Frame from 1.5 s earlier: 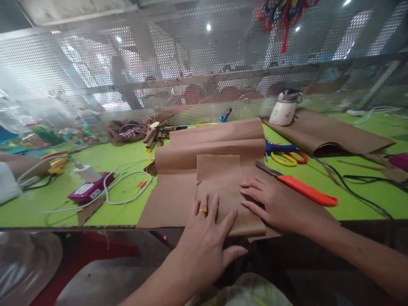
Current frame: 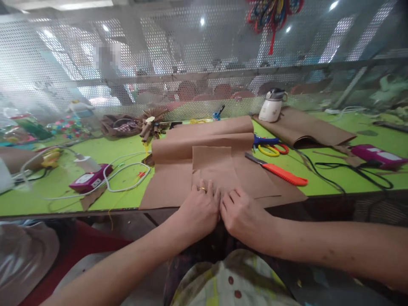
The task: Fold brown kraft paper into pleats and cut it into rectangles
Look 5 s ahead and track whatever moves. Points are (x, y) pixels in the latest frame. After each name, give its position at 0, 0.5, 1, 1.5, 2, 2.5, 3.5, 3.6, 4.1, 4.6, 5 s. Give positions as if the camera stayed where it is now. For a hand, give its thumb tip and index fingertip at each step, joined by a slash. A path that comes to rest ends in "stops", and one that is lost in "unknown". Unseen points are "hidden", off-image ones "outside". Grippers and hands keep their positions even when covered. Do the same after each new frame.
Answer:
orange utility knife: (278, 171) (278, 171) (278, 171) (278, 171) (278, 171) (278, 171) (265, 164) (264, 162) (259, 154) (255, 157) (252, 153)
folded kraft paper rectangle: (214, 172) (213, 172) (216, 174) (214, 161) (215, 166) (215, 167) (220, 165) stops
left hand: (218, 204)/(218, 192) (216, 203)/(216, 197) (217, 203)/(217, 196) (219, 189)/(216, 188) (229, 212)/(226, 190) (205, 226)/(209, 192) (226, 186)/(222, 177) (227, 190)/(224, 177) (226, 191)/(224, 180) (226, 192)/(223, 183) (226, 188)/(221, 183)
right hand: (227, 211)/(222, 203) (242, 205)/(242, 205) (255, 208)/(257, 208) (234, 189)/(233, 190) (236, 195)/(235, 196) (237, 198)/(236, 198) (264, 165)/(261, 166) unknown

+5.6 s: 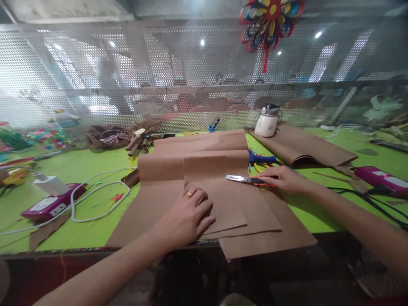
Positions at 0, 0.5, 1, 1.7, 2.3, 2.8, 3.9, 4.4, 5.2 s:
orange utility knife: (254, 181) (263, 197) (273, 223) (285, 239) (272, 234) (259, 241) (220, 251) (217, 254) (235, 268)
folded kraft paper rectangle: (212, 188) (212, 188) (218, 190) (221, 194) (219, 194) (218, 193) (215, 192) (217, 189) (216, 189)
left hand: (215, 219)/(212, 211) (214, 219)/(218, 202) (217, 213)/(222, 200) (214, 208)/(223, 197) stops
right hand: (260, 179)/(254, 180) (269, 194)/(263, 199) (279, 221)/(264, 218) (293, 247)/(269, 226) (274, 243)/(253, 223) (264, 247)/(246, 230) (231, 257)/(221, 248) (227, 258)/(219, 251) (249, 264)/(230, 237)

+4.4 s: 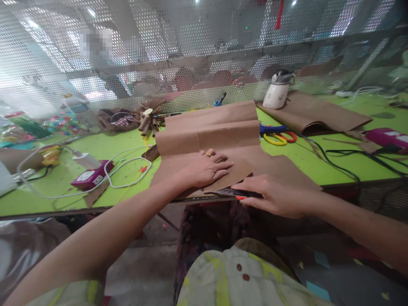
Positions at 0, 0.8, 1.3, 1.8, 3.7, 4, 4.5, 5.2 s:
orange utility knife: (237, 194) (261, 196) (285, 138) (309, 142) stops
folded kraft paper rectangle: (228, 156) (227, 156) (224, 156) (222, 161) hidden (224, 154) (226, 155) (228, 151)
flat kraft paper rectangle: hidden hidden hidden hidden (346, 213) (372, 214) (352, 217) (292, 198)
left hand: (228, 172)/(234, 165) (227, 173)/(233, 164) (225, 169)/(220, 165) (217, 162)/(218, 164) unknown
right hand: (243, 201)/(235, 199) (262, 200)/(245, 186) (283, 147)/(281, 141) (231, 168)/(224, 157) (337, 177)/(316, 170) (351, 175)/(328, 170) (326, 181)/(308, 176) (282, 171)/(272, 164)

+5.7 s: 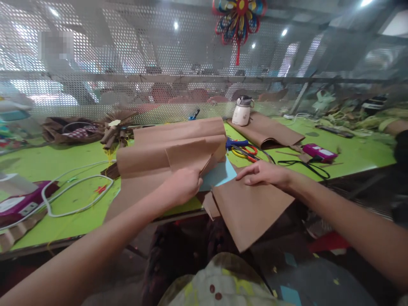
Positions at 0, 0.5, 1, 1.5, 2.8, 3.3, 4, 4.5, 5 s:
folded kraft paper rectangle: (191, 159) (190, 158) (190, 160) (190, 160) (190, 156) (187, 151) (187, 155) (192, 160) (189, 158)
flat kraft paper rectangle: (251, 208) (245, 213) (263, 219) (256, 204) (254, 205) (226, 192) (221, 193) (222, 201) (222, 201)
light blue paper sheet: (218, 175) (218, 175) (218, 175) (218, 175) (216, 164) (211, 158) (209, 162) (213, 161) (217, 160)
left hand: (200, 179)/(200, 180) (199, 179)/(209, 171) (199, 180)/(204, 177) (199, 182)/(205, 178) (193, 178)/(195, 180) (191, 174)/(194, 173) (188, 180)/(191, 179) (194, 185)/(195, 185) (193, 182)/(193, 181)
right hand: (244, 184)/(236, 179) (239, 189)/(231, 185) (256, 194)/(248, 189) (249, 183)/(236, 169) (242, 184)/(228, 168) (226, 176)/(222, 161) (223, 172)/(223, 170) (258, 167)/(256, 167) (247, 178)/(243, 165)

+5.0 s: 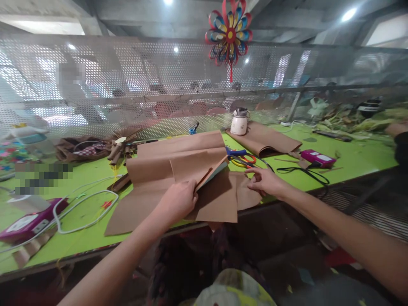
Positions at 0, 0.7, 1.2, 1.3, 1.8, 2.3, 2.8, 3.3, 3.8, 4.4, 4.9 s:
folded kraft paper rectangle: (191, 170) (195, 175) (200, 183) (200, 182) (198, 183) (199, 185) (202, 185) (204, 189) (205, 196) (205, 200) (203, 202)
large curled kraft paper sheet: (161, 179) (161, 182) (161, 171) stops
left hand: (195, 193)/(194, 193) (204, 201)/(201, 198) unknown
right hand: (247, 187)/(243, 175) (243, 189)/(240, 184) (227, 183)/(211, 181) (223, 181)/(206, 181) (216, 179)/(208, 179) (219, 178)/(208, 180) (217, 171)/(215, 168) (214, 172)/(218, 173) (216, 178)/(211, 174) (218, 177)/(219, 183) (218, 183)/(222, 190)

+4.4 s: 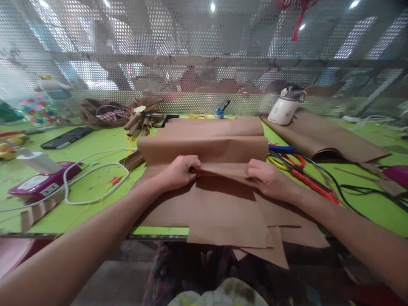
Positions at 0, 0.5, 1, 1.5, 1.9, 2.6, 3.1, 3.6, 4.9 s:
folded kraft paper rectangle: (226, 201) (225, 206) (221, 200) (204, 186) (207, 186) (221, 154) (219, 163) (236, 181) (232, 183)
left hand: (196, 174)/(199, 178) (199, 180)/(195, 189) (200, 164)/(210, 162) (207, 158)/(203, 138) (212, 158)/(236, 150) (216, 167)/(208, 170) (214, 185)/(213, 184) (212, 198)/(211, 202) (213, 188)/(210, 172)
right hand: (249, 176)/(249, 185) (248, 185)/(250, 193) (252, 177)/(246, 183) (249, 185)/(236, 179) (231, 167)/(222, 163) (236, 151)/(234, 150) (245, 156)/(241, 144) (264, 198)/(283, 214) (259, 194)/(275, 204)

